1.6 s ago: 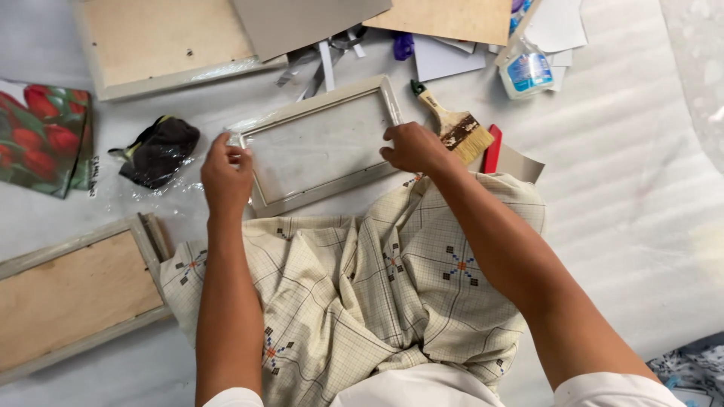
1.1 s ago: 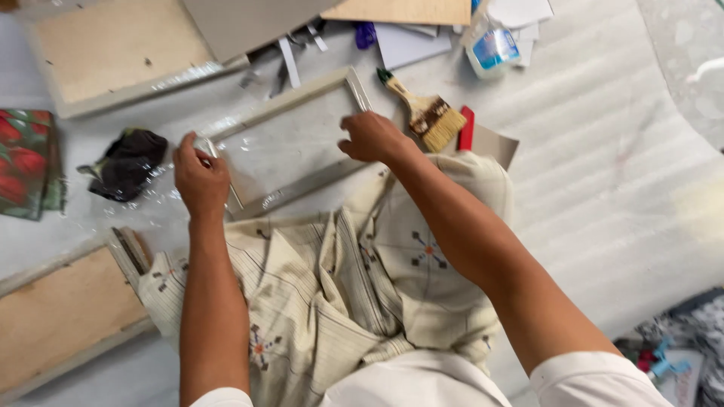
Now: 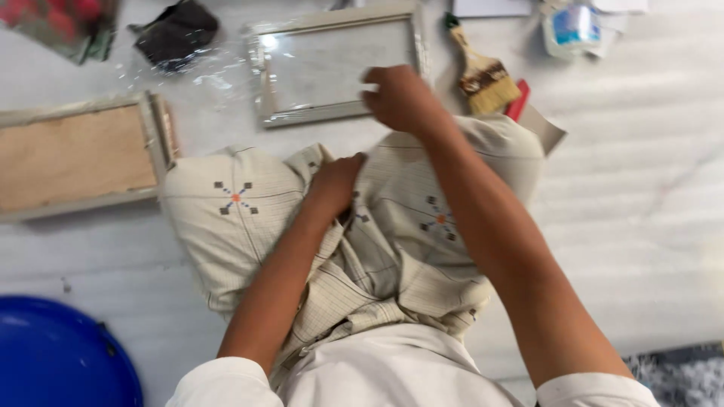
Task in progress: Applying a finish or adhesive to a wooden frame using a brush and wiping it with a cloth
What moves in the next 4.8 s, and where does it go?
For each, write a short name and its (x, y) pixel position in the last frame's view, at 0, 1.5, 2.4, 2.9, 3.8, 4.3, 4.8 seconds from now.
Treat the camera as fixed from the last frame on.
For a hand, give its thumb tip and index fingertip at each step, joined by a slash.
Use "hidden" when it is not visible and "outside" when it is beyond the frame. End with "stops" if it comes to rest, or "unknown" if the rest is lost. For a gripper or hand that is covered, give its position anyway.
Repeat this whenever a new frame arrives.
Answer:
dark grey and yellow-green cloth: (176, 35) (160, 51) (321, 45) (326, 49) (325, 51) (328, 53) (348, 27)
left hand: (356, 188)/(363, 164) (206, 32)/(208, 38) (289, 27)/(296, 14) (326, 40)/(321, 37) (318, 30)/(321, 39) (318, 36)/(319, 44) (259, 65)/(233, 41)
right hand: (368, 100)/(367, 87) (357, 95)/(363, 85) (324, 26)/(330, 36) (305, 37)/(328, 39) (310, 43)/(342, 32) (316, 44)/(336, 42) (353, 52)/(356, 22)

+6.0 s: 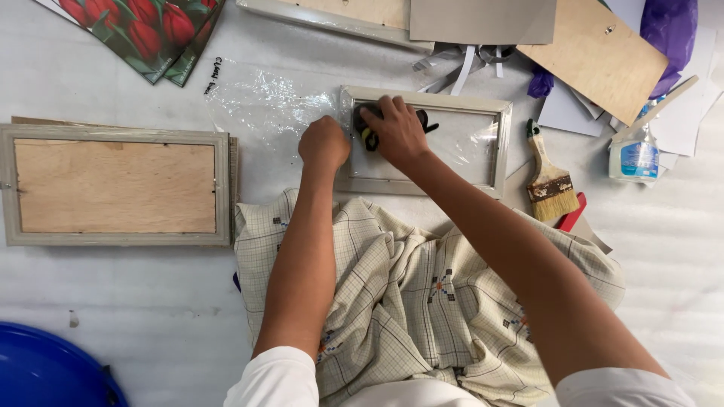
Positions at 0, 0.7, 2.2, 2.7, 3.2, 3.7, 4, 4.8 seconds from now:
dark grey and yellow-green cloth: (374, 124) (373, 135) (413, 148) (475, 133) (444, 144) (486, 172) (467, 132) (393, 132)
left hand: (335, 141)/(332, 138) (334, 137)/(332, 135) (379, 162)/(380, 155) (378, 164)/(380, 164) (378, 164)/(378, 161) (388, 159)/(378, 152) (386, 131)/(382, 107) (372, 104)/(355, 81)
right hand: (376, 125)/(361, 114) (378, 138)/(360, 125) (422, 150)/(404, 130) (483, 134)/(486, 123) (451, 153)/(450, 135) (476, 158)/(479, 160) (475, 148)/(463, 119) (399, 137)/(380, 115)

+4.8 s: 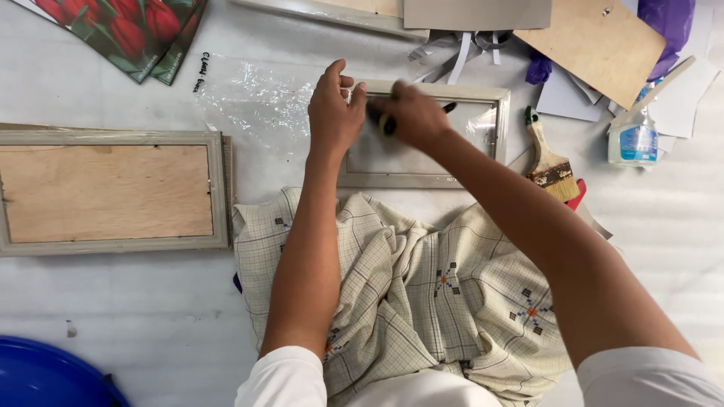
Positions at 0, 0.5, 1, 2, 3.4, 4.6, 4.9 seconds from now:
dark grey and yellow-green cloth: (385, 118) (391, 147) (476, 148) (411, 138) (466, 126) (430, 160) (429, 112)
left hand: (361, 88)/(342, 64) (360, 89)/(341, 64) (386, 112)/(384, 101) (418, 155)/(407, 135) (459, 136)/(464, 125) (419, 172)/(417, 159) (418, 123)/(417, 112)
right hand: (390, 122)/(370, 100) (408, 152)/(378, 127) (466, 143)/(471, 121) (442, 156)/(424, 111) (393, 213)/(393, 197) (389, 217)/(389, 193) (398, 223)/(393, 183)

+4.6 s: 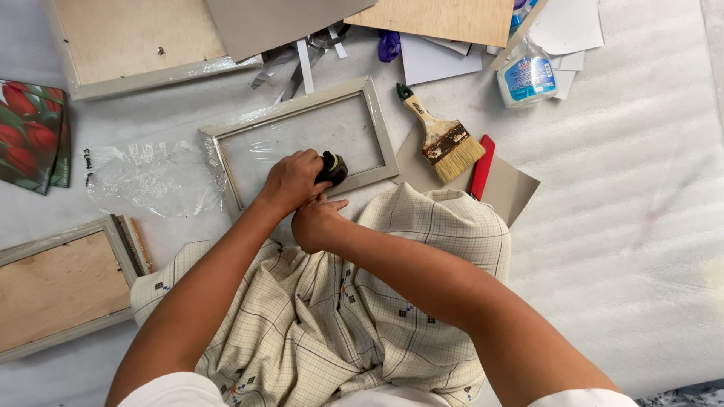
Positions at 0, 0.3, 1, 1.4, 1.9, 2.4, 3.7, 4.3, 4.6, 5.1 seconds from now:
dark grey and yellow-green cloth: (329, 170) (313, 125) (297, 168) (275, 139) (266, 163) (259, 184) (287, 168) (285, 171) (301, 162) (298, 187)
left hand: (323, 184)/(314, 174) (308, 138)/(301, 129) (287, 182)/(282, 172) (268, 157)/(263, 147) (260, 171)/(257, 164) (257, 186)/(257, 185) (236, 157)/(283, 161) (257, 157)/(273, 176) (270, 162)/(273, 177) (352, 234)/(341, 218)
right hand: (307, 237)/(306, 212) (309, 241)/(301, 203) (311, 237)/(301, 205) (310, 230)/(300, 200) (307, 231)/(300, 202) (303, 237)/(305, 217) (298, 176)/(304, 153) (300, 184)/(299, 159) (314, 164)/(312, 144) (311, 195)/(298, 178)

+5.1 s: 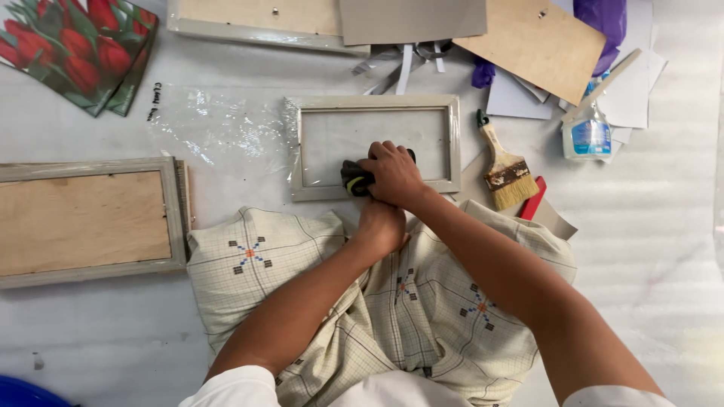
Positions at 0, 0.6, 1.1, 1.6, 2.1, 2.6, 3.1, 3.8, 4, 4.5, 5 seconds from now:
dark grey and yellow-green cloth: (362, 176) (333, 170) (326, 130) (332, 161) (401, 151) (425, 162) (426, 167) (424, 169) (412, 168) (416, 166) (346, 126)
left hand: (405, 232)/(396, 215) (417, 228)/(398, 195) (422, 216)/(409, 195) (425, 216)/(410, 202) (423, 223)/(406, 204) (402, 185)/(389, 177) (388, 194)/(403, 155) (387, 183)/(403, 160) (384, 182)/(394, 163) (385, 159)/(386, 131) (345, 139)/(343, 109)
right hand: (372, 186)/(364, 167) (342, 184)/(328, 163) (330, 131)/(321, 117) (338, 162)/(330, 151) (408, 150)/(399, 140) (420, 207)/(407, 167) (397, 196)/(395, 161) (397, 199)/(398, 164) (406, 178)/(404, 173) (418, 144)/(413, 142) (395, 202)/(398, 196)

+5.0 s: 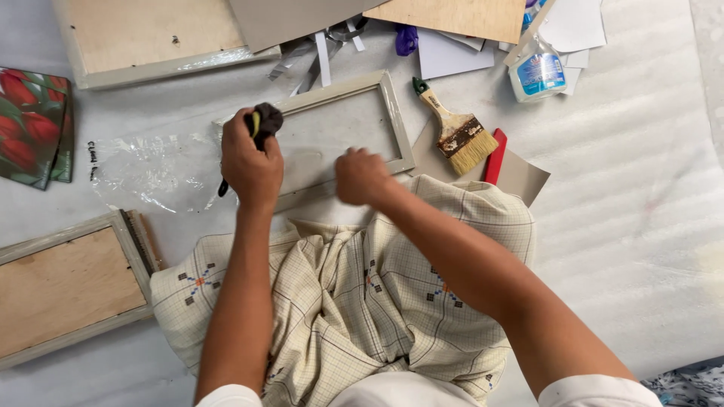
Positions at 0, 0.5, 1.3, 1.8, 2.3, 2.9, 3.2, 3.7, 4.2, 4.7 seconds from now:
dark grey and yellow-green cloth: (261, 125) (337, 105) (342, 99) (362, 143) (349, 140) (322, 110) (318, 156) (301, 103) (295, 172) (278, 111)
left hand: (266, 138)/(250, 109) (364, 87)/(365, 78) (349, 97)/(347, 83) (369, 146)/(369, 131) (351, 150)/(352, 140) (334, 103)/(337, 100) (318, 157)/(323, 150) (308, 99)/(309, 94) (303, 182)/(307, 168) (293, 109)/(292, 100)
right hand: (351, 185)/(354, 178) (329, 219)/(327, 210) (328, 217)/(312, 195) (327, 217)/(314, 199) (322, 212)/(318, 200) (327, 217)/(313, 185) (327, 209)/(321, 194) (319, 213)/(316, 195) (321, 218)/(319, 204) (321, 214)/(321, 201)

